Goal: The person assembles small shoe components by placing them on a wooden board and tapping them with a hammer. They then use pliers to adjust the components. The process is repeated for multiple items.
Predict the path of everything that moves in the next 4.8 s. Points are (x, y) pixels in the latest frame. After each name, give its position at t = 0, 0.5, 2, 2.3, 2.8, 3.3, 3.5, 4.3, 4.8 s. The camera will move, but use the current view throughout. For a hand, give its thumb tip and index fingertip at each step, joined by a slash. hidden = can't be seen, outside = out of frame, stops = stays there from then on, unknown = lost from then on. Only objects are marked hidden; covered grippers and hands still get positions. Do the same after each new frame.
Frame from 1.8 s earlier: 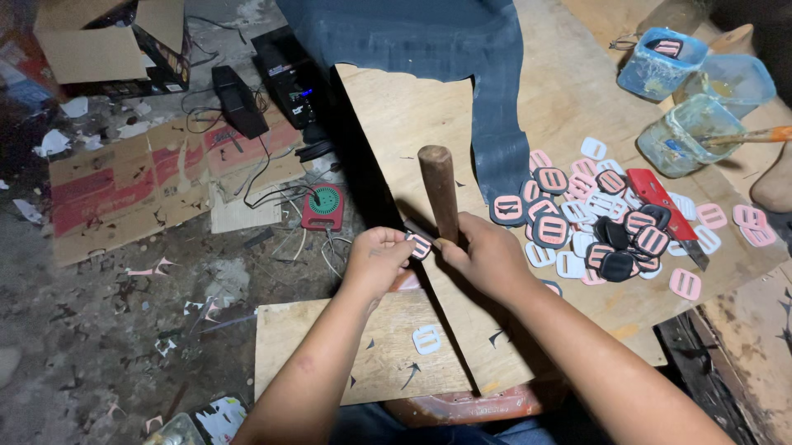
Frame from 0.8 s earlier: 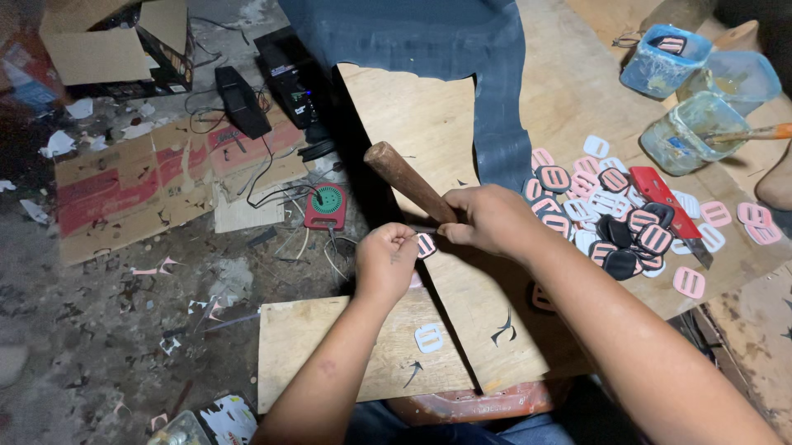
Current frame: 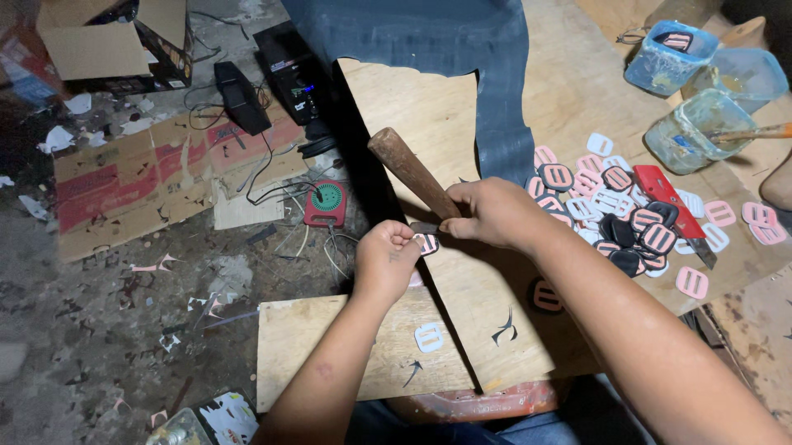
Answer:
wooden-handled hammer: (418, 180) (593, 280) outside (490, 383) (469, 368) (459, 379) (464, 374) (451, 370) (473, 368)
pink buckle with dark leather backing: (427, 244) (412, 293) (421, 373) (416, 371) (417, 370) (417, 371) (426, 376) stops
left hand: (423, 238)/(415, 236) (407, 296)/(402, 277) (428, 338)/(427, 327) (412, 397)/(412, 379) (415, 387)/(415, 379) (428, 392)/(417, 376) (433, 390)/(425, 372) (431, 393)/(427, 384) (423, 398)/(420, 383)
right hand: (446, 231)/(448, 210) (529, 292)/(532, 269) outside/(547, 414) (495, 416)/(497, 356) (470, 401)/(470, 344) (469, 417)/(464, 361) (472, 408)/(471, 360) (460, 411)/(449, 361) (473, 403)/(477, 354)

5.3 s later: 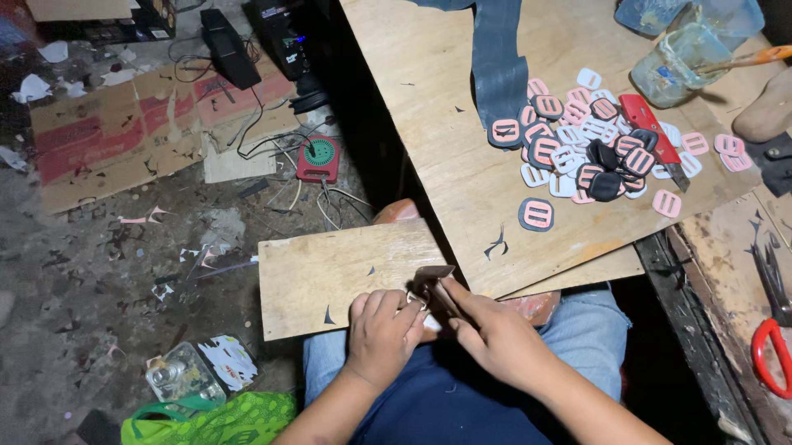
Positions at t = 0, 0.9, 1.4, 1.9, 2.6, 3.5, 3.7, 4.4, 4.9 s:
wooden-handled hammer: (443, 294) (430, 282) (432, 300) (472, 296) (464, 314) (519, 318) (529, 312) (557, 335) (604, 320)
pink buckle with dark leather backing: (416, 299) (413, 290) (411, 293) (417, 288) (414, 296) (428, 284) (451, 276) (487, 290) (486, 293)
left hand: (424, 318)/(420, 306) (420, 331)/(417, 309) (421, 333)/(414, 330) (417, 303)/(416, 287) (423, 317)/(412, 303) (423, 288)/(423, 279) (443, 276)/(446, 277) (469, 287)/(475, 283) (481, 299)/(477, 290)
right hand: (454, 327)/(450, 281) (437, 312)/(432, 270) (439, 333)/(435, 298) (473, 327)/(475, 290) (463, 340)/(468, 309) (520, 322)/(501, 308) (530, 320)/(510, 305) (545, 365)/(551, 317) (606, 338)/(585, 306)

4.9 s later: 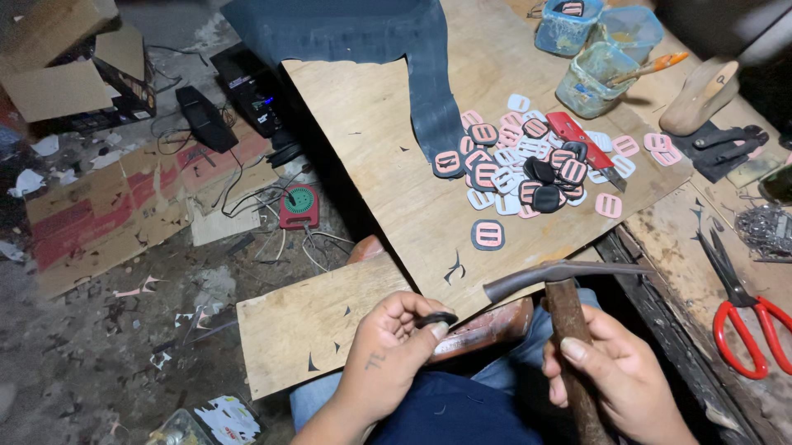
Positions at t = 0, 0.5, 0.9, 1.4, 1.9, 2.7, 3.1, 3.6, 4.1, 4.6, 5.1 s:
wooden-handled hammer: (569, 328) (516, 331) (500, 317) (496, 315) (521, 327) (488, 304) (431, 242) (447, 208) (404, 137) (356, 146) (347, 146)
pink buckle with dark leather backing: (436, 320) (431, 307) (415, 288) (455, 258) (565, 175) stops
pink buckle with dark leather backing: (488, 235) (488, 235) (488, 235) (488, 235) (442, 228) (380, 219) (395, 231) (369, 195) stops
left hand: (441, 325)/(436, 316) (431, 308)/(425, 296) (401, 290)/(409, 283) (450, 259)/(448, 248) (492, 233)/(486, 215) (380, 218)/(374, 213) (407, 229)/(402, 220) (367, 186)/(365, 178) (371, 190)/(369, 184) stops
right hand: (572, 345)/(551, 316) (513, 345)/(496, 328) (498, 345)/(494, 310) (496, 346)/(511, 310) (510, 350)/(529, 315) (503, 302)/(491, 297) (454, 286)/(454, 237) (441, 235)/(455, 214) (392, 181)/(415, 155) (377, 188)/(394, 164) (375, 184)/(385, 161)

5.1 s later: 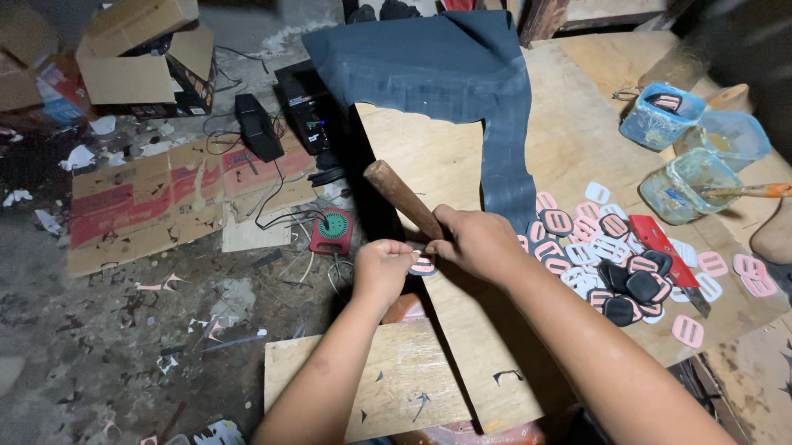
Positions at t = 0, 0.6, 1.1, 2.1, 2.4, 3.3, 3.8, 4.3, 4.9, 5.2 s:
wooden-handled hammer: (408, 204) (411, 205) (415, 208) (423, 210) (427, 214) (421, 213) (423, 211) (428, 205) (424, 202) (422, 214)
right hand: (431, 248)/(445, 226) (432, 250)/(443, 228) (436, 256)/(448, 232) (436, 256)/(451, 236) (437, 261)/(449, 241) stops

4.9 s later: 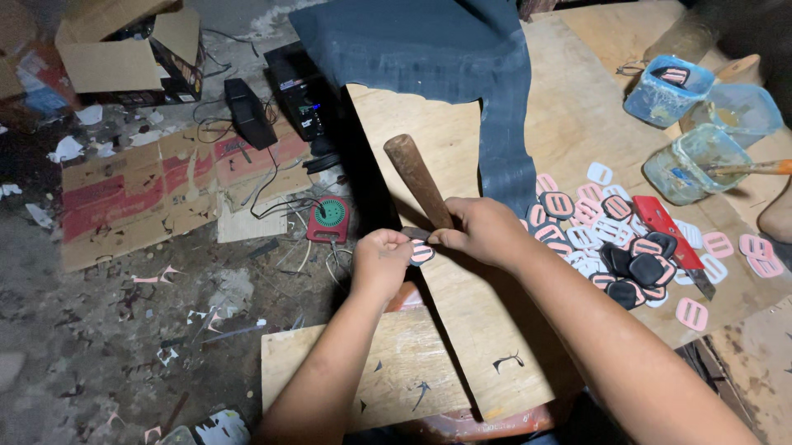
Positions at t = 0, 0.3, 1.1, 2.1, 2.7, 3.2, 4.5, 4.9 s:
wooden-handled hammer: (421, 188) (418, 200) (423, 185) (414, 183) (421, 191) (422, 195) (419, 188) (432, 202)
right hand: (430, 239)/(442, 221) (428, 245)/(442, 226) (435, 239)/(444, 221) (431, 236)/(435, 216) (435, 241)/(439, 223) (439, 244)/(441, 224) (433, 240)/(439, 220) (445, 249)/(449, 229)

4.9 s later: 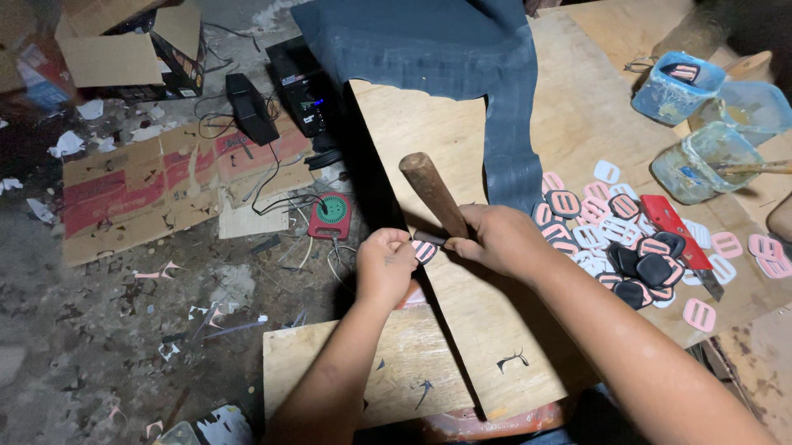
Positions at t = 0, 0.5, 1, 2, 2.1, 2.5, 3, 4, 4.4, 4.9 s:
wooden-handled hammer: (436, 200) (410, 193) (414, 194) (421, 196) (420, 195) (601, 326) outside (472, 412) (482, 401) (466, 409)
pink buckle with dark leather backing: (424, 251) (424, 250) (428, 251) (428, 253) (429, 252) (415, 318) (424, 394) (425, 398) (423, 408) (420, 401)
left hand: (415, 237)/(415, 229) (423, 237)/(421, 232) (427, 237)/(422, 236) (424, 241)/(418, 246) (423, 239)/(416, 241) (405, 316)/(406, 307) (427, 426)/(422, 405) (421, 430)/(425, 420) (421, 439)/(423, 415) (415, 428)/(422, 410)
right hand: (449, 247)/(453, 227) (434, 239)/(444, 221) (434, 240)/(445, 222) (447, 245)/(444, 223) (454, 242)/(453, 221) (542, 317)/(544, 283) outside/(504, 419) (464, 441)/(457, 399) (474, 426)/(472, 393) (461, 438)/(455, 403)

